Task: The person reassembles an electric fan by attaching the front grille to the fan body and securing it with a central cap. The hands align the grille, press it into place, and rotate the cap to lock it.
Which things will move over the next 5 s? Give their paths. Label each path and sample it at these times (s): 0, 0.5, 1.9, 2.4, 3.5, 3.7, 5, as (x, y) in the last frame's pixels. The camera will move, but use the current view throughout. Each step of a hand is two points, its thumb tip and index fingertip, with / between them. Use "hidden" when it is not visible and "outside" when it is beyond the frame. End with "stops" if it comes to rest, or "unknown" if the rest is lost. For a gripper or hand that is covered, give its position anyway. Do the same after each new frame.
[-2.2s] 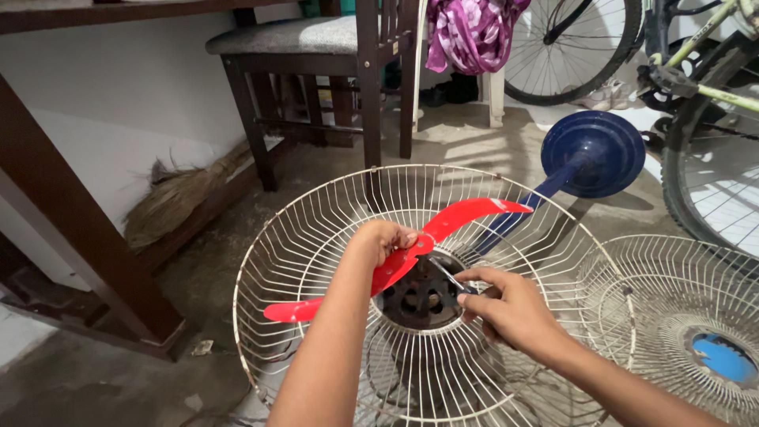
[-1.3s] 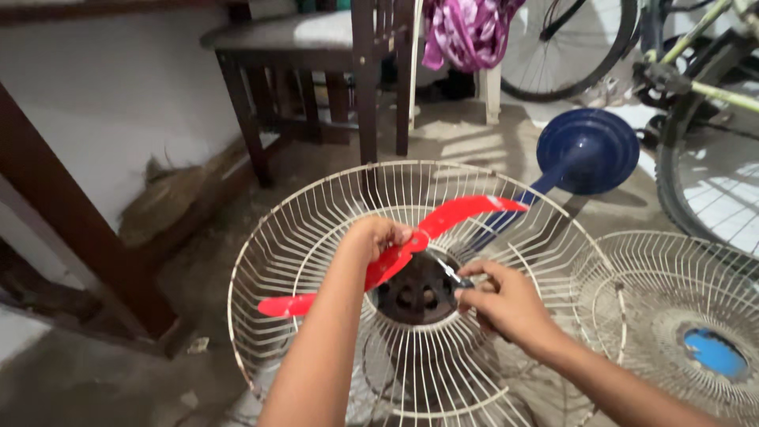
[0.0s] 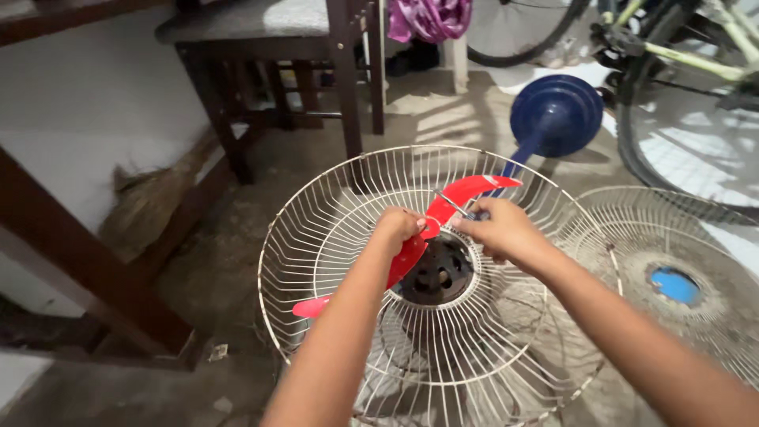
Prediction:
black-handled screwdriver: (471, 215) (493, 232) (477, 269) (474, 262) (476, 270) (470, 255) (480, 263)
left hand: (424, 223)/(424, 221) (430, 225)/(431, 223) (433, 222)/(422, 236) (431, 223)/(418, 236) (428, 223)/(414, 230) (428, 225)/(415, 239) (429, 224)/(416, 237)
right hand: (458, 226)/(471, 224) (484, 246)/(507, 231) (477, 278)/(468, 258) (471, 265)/(463, 249) (459, 268)/(467, 257) (474, 269)/(474, 253) (484, 273)/(479, 265)

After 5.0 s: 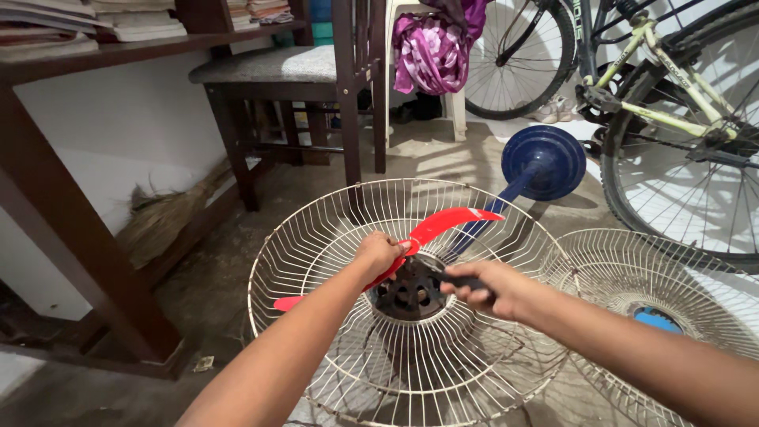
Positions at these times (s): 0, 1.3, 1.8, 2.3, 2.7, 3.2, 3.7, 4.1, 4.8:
right hand: (453, 289)/(451, 283) (450, 292)/(445, 271) (455, 294)/(457, 277) (459, 291)/(459, 280) (452, 276)/(451, 279) (466, 293)/(458, 275) (445, 272)/(447, 281) (458, 285)/(455, 279) (445, 277)/(451, 268)

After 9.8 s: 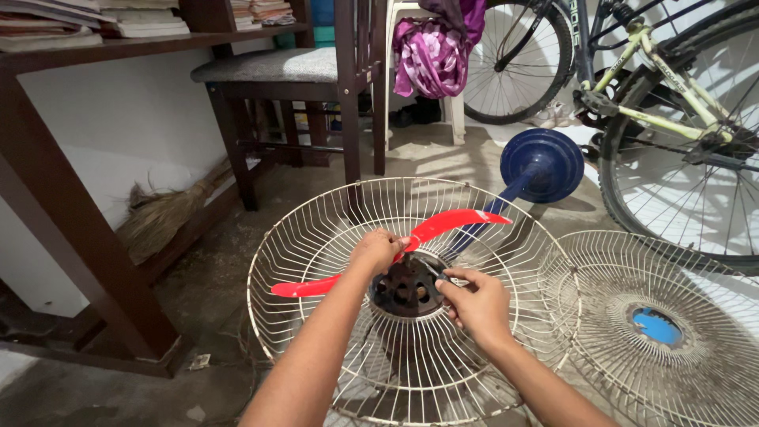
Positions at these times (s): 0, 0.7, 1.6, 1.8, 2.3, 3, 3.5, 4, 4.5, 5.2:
black-handled screwdriver: (444, 279) (446, 280) (445, 271) (441, 273) (443, 278) (447, 284) (443, 281) (442, 281) (457, 291) (443, 285)

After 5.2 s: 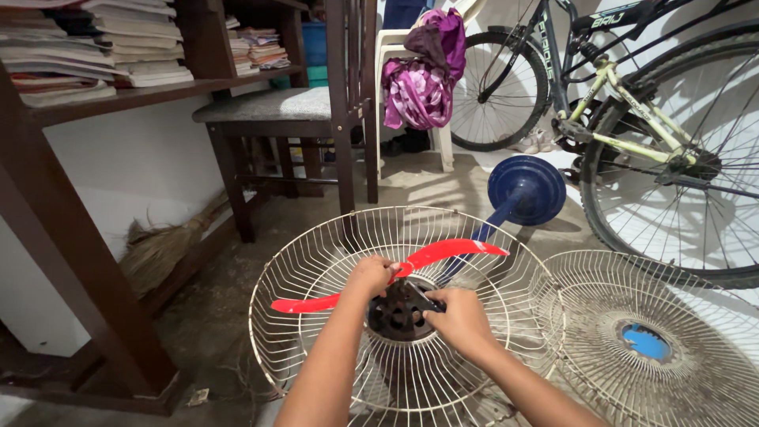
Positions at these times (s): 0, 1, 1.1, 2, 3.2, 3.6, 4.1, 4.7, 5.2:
red fan blade: (403, 269) (409, 263) (409, 263) (409, 263) (409, 263) (394, 267) (397, 283) stops
black-handled screwdriver: (435, 305) (554, 294) (684, 273) outside hidden hidden hidden hidden hidden
maroon cloth: hidden hidden outside outside (502, 225) (442, 250) (410, 224) (348, 240) (714, 424)
left hand: (399, 263)/(394, 266) (435, 244)/(436, 241) (506, 233)/(510, 216) (648, 403)/(666, 390) (429, 287)/(409, 234) (385, 317)/(378, 260) (376, 268)/(352, 230) (356, 218)/(344, 188) (634, 315)/(652, 269)
right hand: (426, 314)/(428, 293) (538, 260)/(535, 269) (641, 261)/(644, 264) outside (485, 225)/(484, 199) (443, 251)/(430, 237) (426, 242)/(417, 219) (380, 249)/(369, 226) (699, 386)/(692, 392)

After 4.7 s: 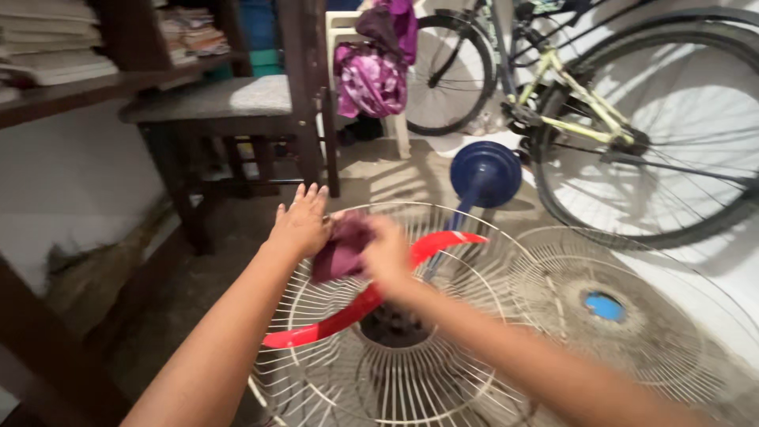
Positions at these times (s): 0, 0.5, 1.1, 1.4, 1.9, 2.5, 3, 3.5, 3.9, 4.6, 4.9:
front wire grille with blue cap: (604, 306) (604, 306) (612, 297) (662, 293) (741, 200) (389, 210) (388, 261) (394, 271) (393, 278) (396, 283) (381, 270)
maroon cloth: (343, 248) (686, 378) outside outside hidden hidden hidden hidden hidden hidden hidden
left hand: (339, 220)/(322, 188) (619, 291)/(632, 245) (589, 364)/(593, 366) (683, 297)/(686, 299) (640, 137)/(661, 122) (202, 266)/(221, 277) (208, 337)/(232, 341) (218, 346)/(241, 388) (221, 346)/(240, 398) (264, 397)/(249, 392) (271, 425)/(263, 406)
right hand: (370, 251)/(355, 228) (668, 345)/(661, 351) (741, 362)/outside outside/(751, 370) (732, 279)/(669, 278) (571, 210)/(559, 226) (548, 239)/(546, 245) (548, 253)/(543, 266) (543, 259)/(550, 297) (467, 308)/(479, 286) outside/(355, 371)

